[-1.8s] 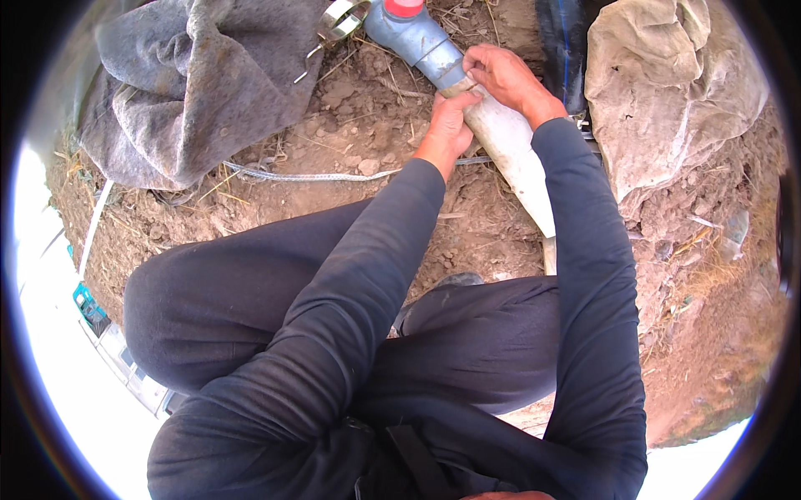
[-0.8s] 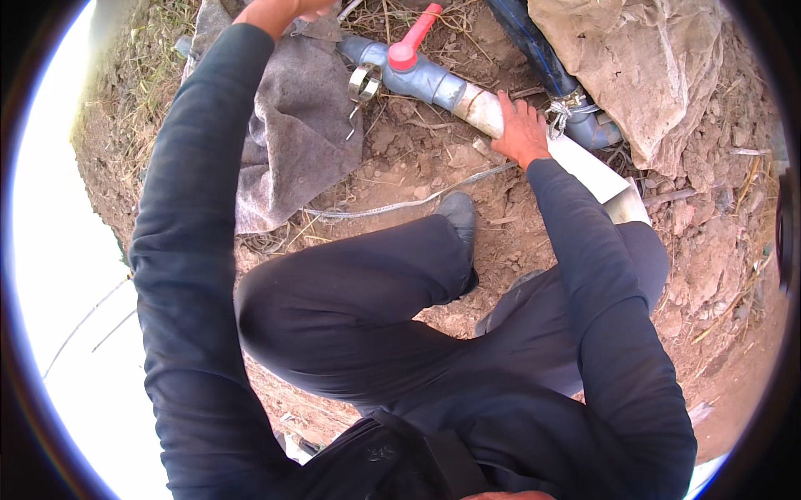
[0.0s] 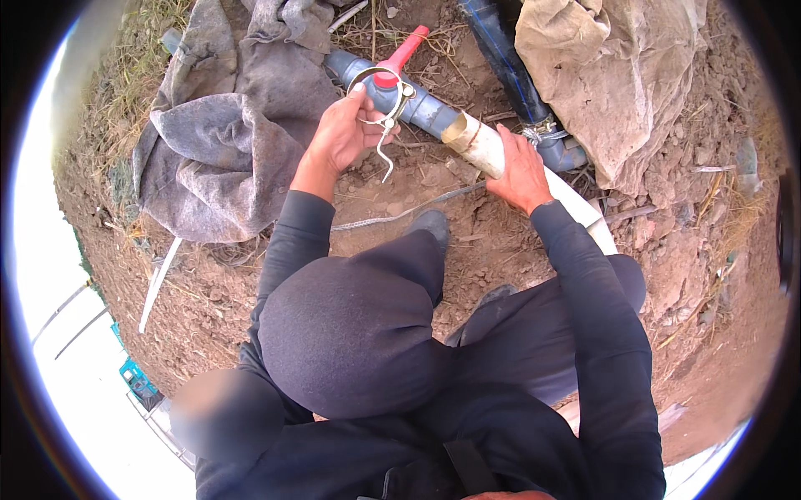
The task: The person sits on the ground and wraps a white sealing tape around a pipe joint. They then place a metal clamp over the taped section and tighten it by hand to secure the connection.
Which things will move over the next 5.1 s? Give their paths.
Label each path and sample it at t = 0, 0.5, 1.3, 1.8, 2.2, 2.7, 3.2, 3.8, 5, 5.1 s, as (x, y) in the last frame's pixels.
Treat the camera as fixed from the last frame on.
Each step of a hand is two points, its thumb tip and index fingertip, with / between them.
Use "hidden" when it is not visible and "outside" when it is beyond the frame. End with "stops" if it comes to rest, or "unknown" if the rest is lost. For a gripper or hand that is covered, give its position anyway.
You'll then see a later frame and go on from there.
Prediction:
metal hose clamp: (379, 97) (448, 122) (456, 130) (466, 135) (466, 135) (458, 129) (452, 136) (446, 143) (453, 132) (451, 129)
left hand: (361, 87)/(379, 102) (442, 109)/(454, 125) (436, 104)/(453, 120) (446, 105)/(466, 117) (449, 107)/(464, 111) (446, 103)/(455, 92) (457, 121)/(457, 105) (455, 122)/(463, 112) (453, 114)/(455, 112) (450, 118)/(452, 110)
right hand: (492, 178)/(502, 125) (496, 171)/(510, 114) (476, 172)/(496, 107) (471, 170)/(496, 112) (467, 168)/(489, 111) (469, 165)/(489, 109) (461, 168)/(480, 117) (448, 174)/(474, 112) (494, 179)/(499, 121) (493, 177)/(497, 120)

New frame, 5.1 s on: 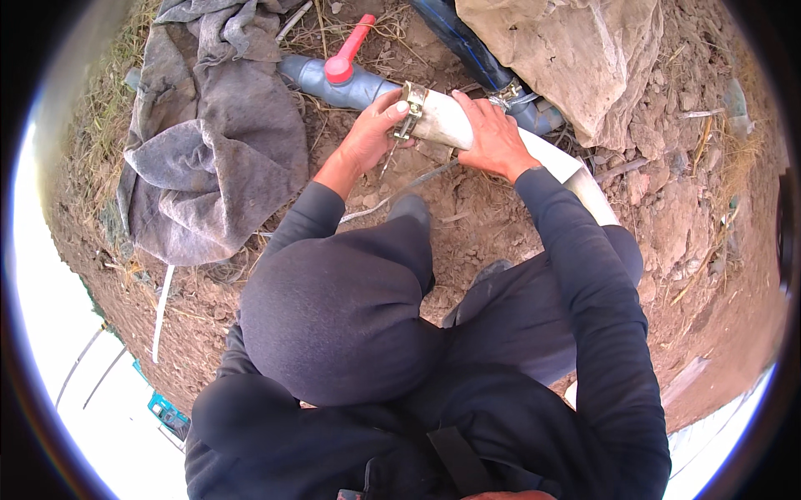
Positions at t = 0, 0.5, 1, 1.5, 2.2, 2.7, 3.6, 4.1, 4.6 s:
white flat hose: (547, 155) (547, 155) (509, 170) (541, 159) (498, 176) (532, 158) (534, 160) (492, 175) (494, 176)
metal hose clamp: (409, 111) (412, 106) (427, 97) (447, 130) (455, 141) (456, 129) (456, 126) (456, 125) (453, 132)
left hand: (404, 100)/(409, 92) (408, 110)/(406, 96) (412, 116)/(406, 133) (443, 142)/(447, 161) (464, 161)/(460, 172) (440, 162)/(443, 153) (424, 134)/(428, 131) stops
right hand: (464, 152)/(458, 93) (466, 145)/(460, 89) (465, 134)/(459, 80) (453, 145)/(459, 90) (453, 150)/(471, 110) (456, 141)/(470, 110) (446, 144)/(461, 116) (448, 144)/(462, 117) (449, 137)/(464, 114)

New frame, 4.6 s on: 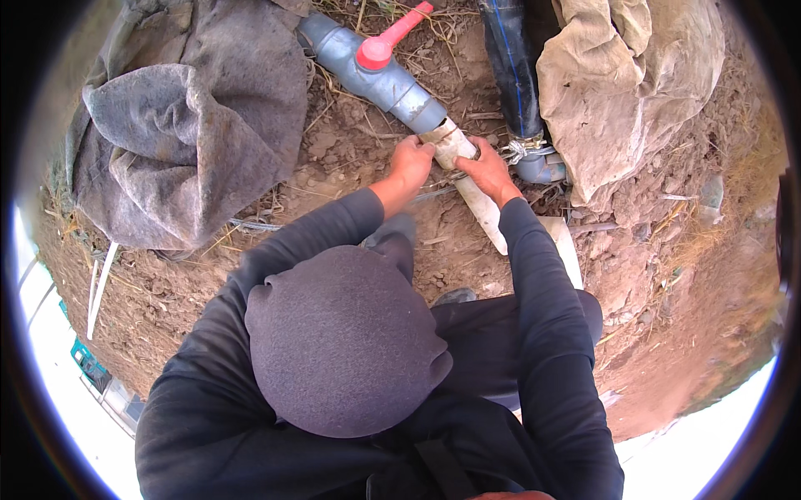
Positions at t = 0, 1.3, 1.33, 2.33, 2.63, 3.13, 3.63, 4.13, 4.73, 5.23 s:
left hand: (431, 144)/(433, 139) (430, 143)/(430, 130) (430, 144)/(431, 130) (434, 145)/(435, 128) (435, 143)/(435, 128) (439, 145)/(438, 127) (457, 149)/(444, 129) (454, 148)/(442, 130) (456, 150)/(440, 130) (455, 137)/(440, 125)
right hand: (455, 160)/(471, 137) (442, 119)/(429, 116) (442, 121)/(429, 117) (452, 113)/(444, 115) (452, 109)/(448, 114) (459, 114)/(454, 115) (459, 116)/(453, 115) (450, 124)/(448, 120) (449, 132)/(442, 130) (448, 125)/(444, 120)

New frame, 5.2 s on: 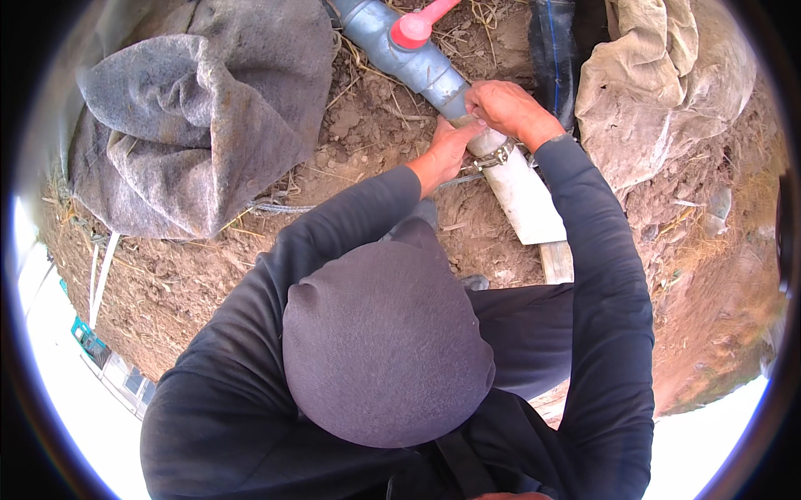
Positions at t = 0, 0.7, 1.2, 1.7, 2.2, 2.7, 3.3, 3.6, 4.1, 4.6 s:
white flat hose: (522, 195) (546, 211) (547, 205) (538, 208) (539, 208) (536, 210) (547, 216) (547, 213) (543, 211) (511, 203)
left hand: (484, 124)/(467, 108) (474, 117)/(464, 104) (469, 114)/(460, 101) (461, 109)/(454, 98) (453, 120)/(445, 121) (481, 77)/(478, 72) (444, 122)/(448, 126) (439, 118)/(445, 124) (437, 113)/(444, 119) (471, 126)/(467, 117)
right hand: (479, 111)/(474, 106) (482, 178)/(517, 132) (484, 168)/(508, 129) (479, 167)/(502, 127) (480, 166)/(505, 129) (480, 168)/(505, 131) (491, 176)/(512, 139) (488, 172)/(507, 134) (479, 169)/(500, 129) (488, 170)/(487, 141)

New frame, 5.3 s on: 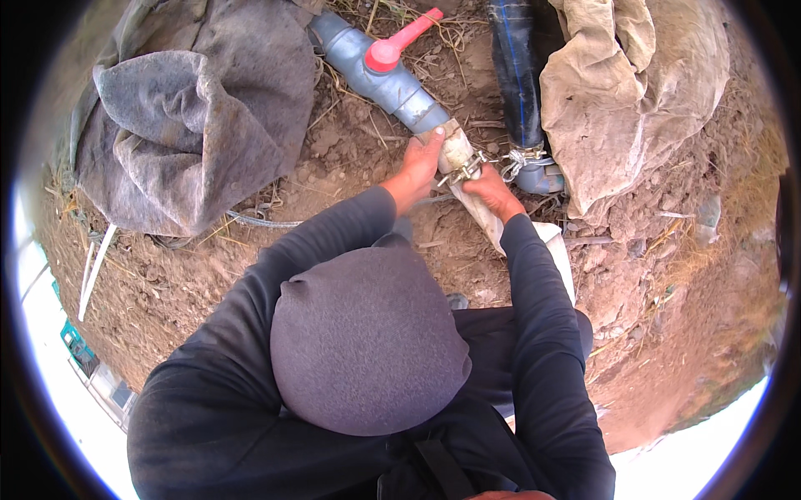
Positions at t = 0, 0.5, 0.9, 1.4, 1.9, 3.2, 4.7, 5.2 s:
white flat hose: (487, 220) (484, 221) (519, 226) (515, 226) (510, 224) (482, 211) (496, 205) (490, 205)
left hand: (439, 129)/(440, 132) (438, 123)/(447, 128) (443, 124)/(441, 120) (438, 126)/(440, 126) (436, 132)/(443, 124) (448, 134)/(443, 129) (452, 142)/(451, 125) (447, 132)/(442, 125)
right hand: (462, 184)/(464, 162) (458, 184)/(468, 155) (453, 180)/(476, 148) (448, 180)/(475, 151) (452, 187)/(479, 148) (455, 117)/(457, 115) (455, 110)/(462, 105) (453, 114)/(459, 106)

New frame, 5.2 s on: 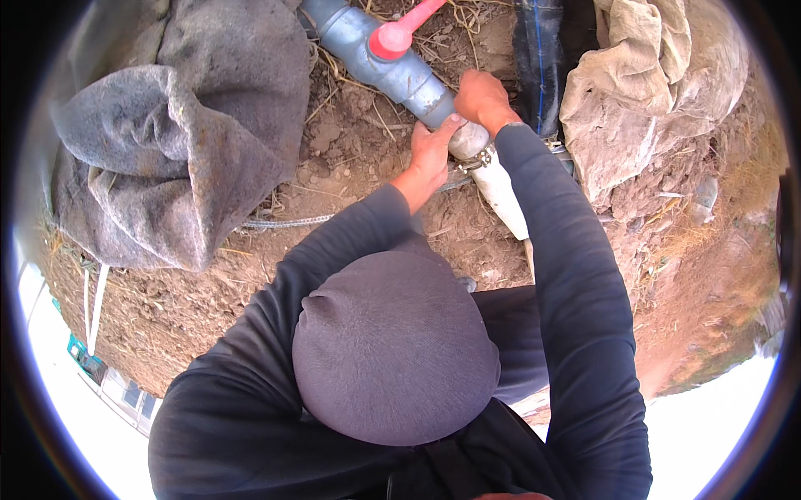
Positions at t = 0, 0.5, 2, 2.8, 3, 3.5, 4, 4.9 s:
white flat hose: (501, 194) (513, 192) (539, 189) (531, 180) (530, 180) (530, 179) (522, 169) (534, 179)
metal hose clamp: (477, 159) (477, 159) (455, 127) (426, 102) stops
left hand: (456, 118)/(449, 109) (448, 116)/(447, 104) (446, 147)/(419, 139) (405, 128)/(392, 118) (405, 128)/(394, 119) (392, 142)/(384, 129) (425, 147)/(422, 143) (404, 121)/(404, 113)
right hand: (462, 98)/(467, 88) (461, 140)/(458, 114) (446, 142)/(463, 109) (429, 128)/(449, 98) (429, 129)/(450, 101) (431, 131)/(457, 100) (433, 125)/(458, 98) (422, 122)/(445, 86)

